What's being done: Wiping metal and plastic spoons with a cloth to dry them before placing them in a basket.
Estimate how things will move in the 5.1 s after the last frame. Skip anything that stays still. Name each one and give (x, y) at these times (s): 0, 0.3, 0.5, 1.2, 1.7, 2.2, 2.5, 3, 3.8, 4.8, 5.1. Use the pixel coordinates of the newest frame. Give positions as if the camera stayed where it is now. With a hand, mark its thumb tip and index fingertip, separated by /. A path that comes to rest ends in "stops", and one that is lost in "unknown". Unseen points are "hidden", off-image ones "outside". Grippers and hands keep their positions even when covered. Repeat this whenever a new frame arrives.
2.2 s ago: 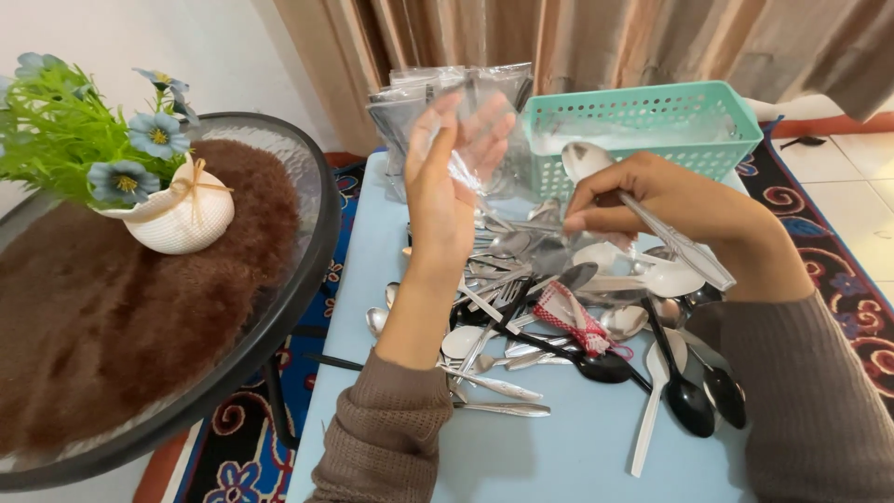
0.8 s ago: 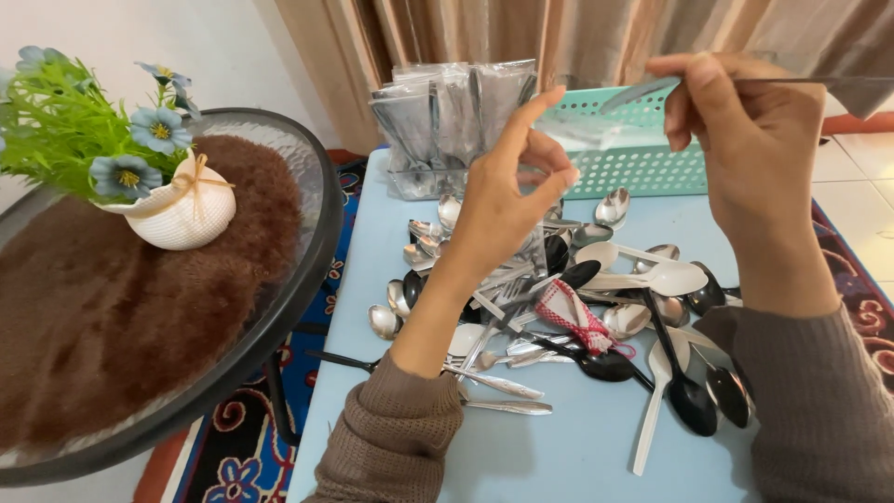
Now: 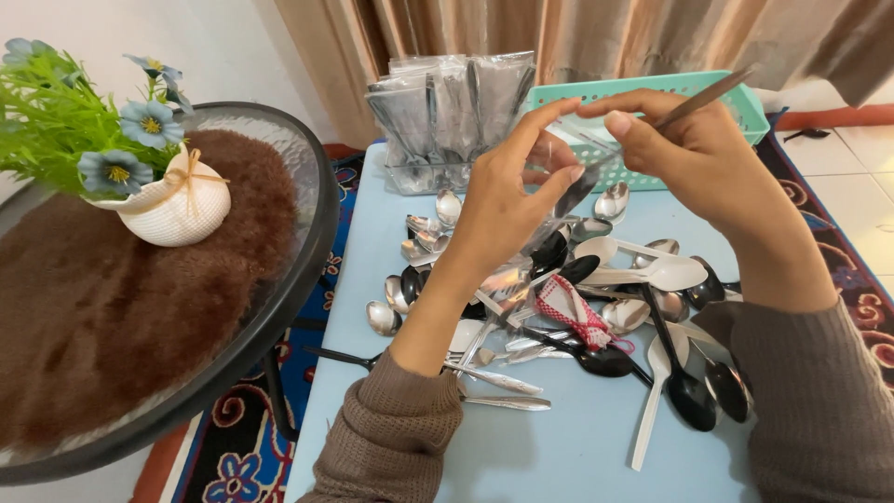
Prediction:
red and white checkered cloth: (571, 310) (571, 310) (571, 310) (571, 310) (571, 310) (583, 279) (597, 289) (601, 293) (605, 291) (634, 263) (641, 261)
metal spoon: (657, 129) (539, 238) (548, 255) (584, 231) (608, 215) stops
clear plastic sleeve: (545, 196) (544, 217) (545, 211) (598, 181) (590, 215) stops
metal spoon: hidden hidden hidden hidden hidden hidden hidden hidden hidden (530, 292) (548, 281)
left hand: (577, 169)/(581, 104) (574, 157)/(566, 97) (555, 135)/(536, 80) (577, 158)/(567, 105) (533, 330)/(539, 322) (536, 343)/(537, 332) (552, 351)/(548, 327) (556, 353)/(554, 334) (544, 356)/(526, 346) (505, 306)/(527, 290) (514, 308)/(530, 299)
right hand: (609, 122)/(579, 125) (604, 126)/(591, 80) (575, 196)/(551, 124) (608, 156)/(597, 163) (573, 268)/(573, 245) (600, 305)/(573, 273) (613, 317)/(596, 282) (613, 317)/(594, 283) (616, 315)/(595, 284) (644, 286)/(630, 253) (649, 286)/(637, 252)

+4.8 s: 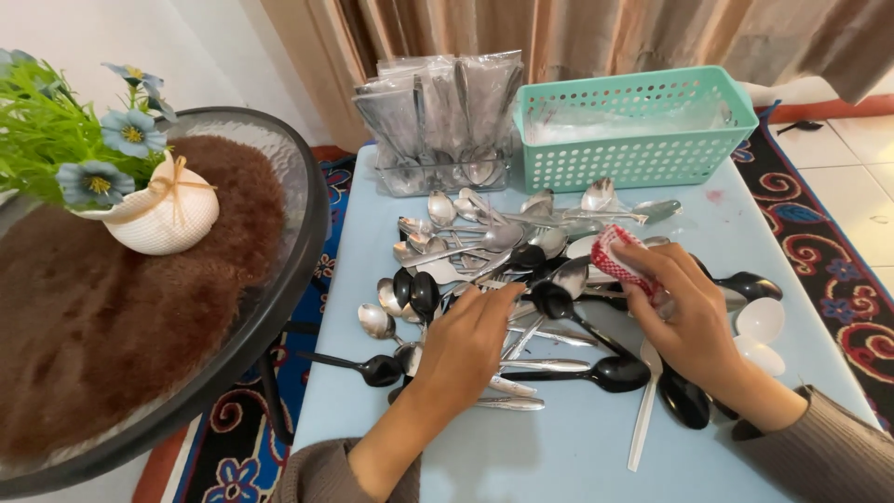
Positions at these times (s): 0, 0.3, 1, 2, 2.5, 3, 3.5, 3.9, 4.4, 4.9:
red and white checkered cloth: (619, 261) (625, 260) (583, 274) (584, 268) (584, 269) (595, 258) stops
metal spoon: (520, 291) (537, 280) (556, 317) (560, 321) (560, 318) (560, 301) stops
left hand: (495, 306)/(517, 289) (504, 307)/(520, 298) (552, 359)/(564, 302) (560, 361)/(568, 310) (555, 358)/(567, 304) (555, 354)/(567, 304) (544, 338)/(564, 297) (547, 346)/(561, 302) (545, 341)/(561, 294) (550, 348)/(563, 297)
right hand: (634, 283)/(619, 250) (638, 283)/(626, 249) (596, 302)/(586, 272) (600, 299)/(590, 266) (603, 298)/(594, 264) (613, 285)/(601, 252) (612, 286)/(600, 250) (615, 281)/(597, 257) (614, 279)/(600, 249) (610, 291)/(600, 250)

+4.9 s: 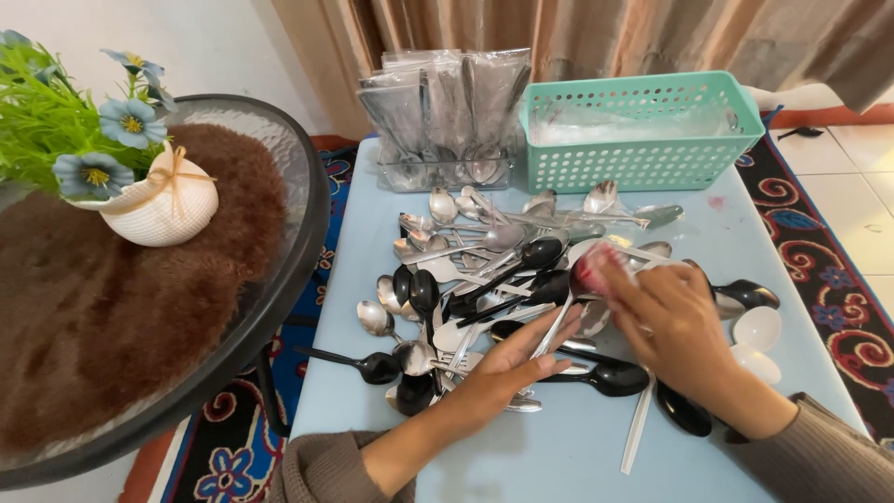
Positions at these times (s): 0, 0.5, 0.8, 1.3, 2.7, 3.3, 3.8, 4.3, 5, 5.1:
red and white checkered cloth: (598, 268) (589, 280) (605, 266) (599, 271) (553, 328) (546, 345) (542, 350) (543, 351) (533, 379) (548, 344)
metal spoon: (563, 310) (562, 318) (564, 311) (561, 312) (562, 291) stops
left hand: (553, 359)/(567, 306) (557, 362)/(570, 310) (552, 356)/(569, 308) (553, 358)/(564, 308) (518, 321)/(562, 300) stops
right hand: (612, 301)/(605, 260) (609, 311)/(592, 284) (619, 292)/(607, 258) (610, 303)/(601, 262) (569, 353)/(549, 318) (561, 378)/(545, 341) (552, 379)/(539, 345) (556, 381)/(539, 347) (553, 395)/(524, 370) (558, 371)/(541, 341)

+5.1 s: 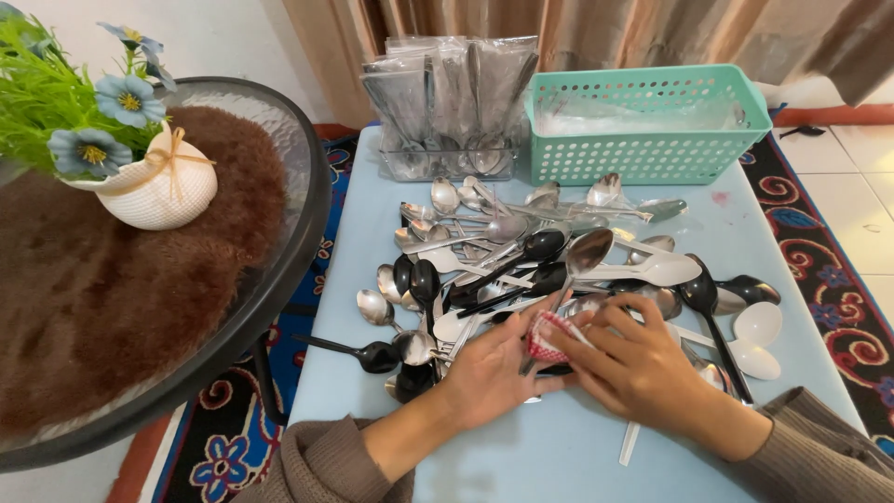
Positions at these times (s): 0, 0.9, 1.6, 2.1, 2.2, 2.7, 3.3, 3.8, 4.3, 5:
red and white checkered cloth: (553, 337) (548, 349) (606, 269) (666, 250) (637, 263) (609, 271) (606, 285) (599, 291) (607, 280) (590, 294)
metal spoon: (564, 288) (568, 289) (567, 313) (547, 301) (562, 302) (578, 324) (575, 321) (572, 324) (575, 318) (571, 324)
left hand: (520, 316)/(564, 294) (533, 326)/(568, 295) (550, 348)/(572, 305) (527, 320)/(540, 338) (538, 332)/(544, 347) (570, 377)/(590, 348) (552, 355)/(575, 313) stops
right hand: (563, 365)/(547, 334) (559, 373)/(540, 337) (625, 286)/(607, 264) (684, 272)/(672, 234) (656, 287)/(647, 248) (629, 300)/(619, 265) (625, 318)/(611, 278) (622, 324)/(610, 283) (628, 312)/(611, 275) (625, 321)/(592, 299)

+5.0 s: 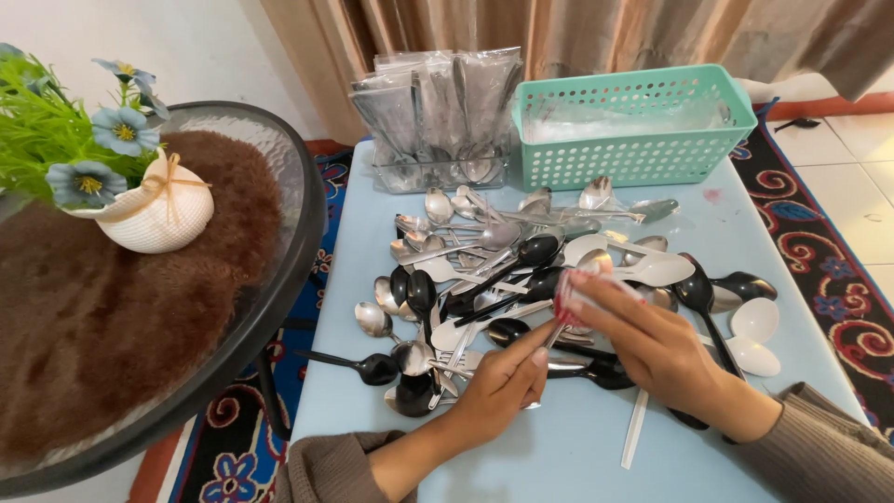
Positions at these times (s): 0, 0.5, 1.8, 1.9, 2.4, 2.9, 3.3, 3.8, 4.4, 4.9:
red and white checkered cloth: (577, 296) (587, 292) (595, 262) (581, 291) (576, 292) (580, 290) (589, 274) (593, 267) (576, 288) (578, 288)
metal spoon: (560, 327) (560, 325) (567, 318) (557, 326) (547, 322) (547, 321) (553, 313) (556, 309) (546, 320) (547, 321)
right hand: (613, 321)/(578, 301) (605, 315)/(564, 300) (635, 291)/(590, 267) (637, 315)/(565, 303) (625, 312)/(558, 304) (627, 315)/(565, 305) (641, 303)/(577, 285) (627, 300)/(589, 273) (618, 315)/(560, 302) (611, 320)/(560, 306)

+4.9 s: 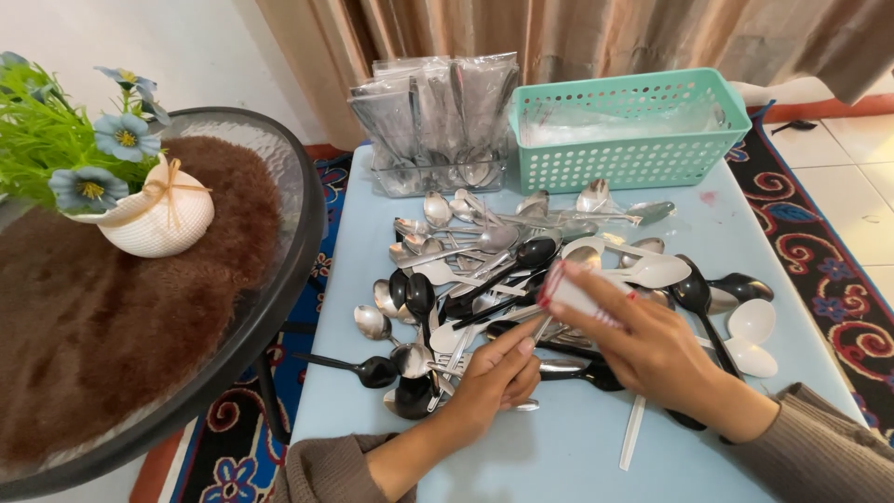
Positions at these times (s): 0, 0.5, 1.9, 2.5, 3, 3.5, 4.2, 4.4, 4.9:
red and white checkered cloth: (576, 291) (577, 281) (596, 266) (598, 270) (598, 268) (592, 270) (593, 268) (579, 284) (568, 291)
metal spoon: (545, 323) (547, 319) (563, 315) (565, 319) (568, 318) (566, 320) (556, 318) (545, 316) (537, 322)
right hand: (609, 322)/(558, 308) (604, 322)/(563, 301) (622, 295)/(594, 259) (620, 298)/(588, 263) (631, 295)/(595, 258) (623, 298)/(588, 261) (628, 310)/(582, 271) (610, 324)/(564, 300) (609, 331)/(556, 310)

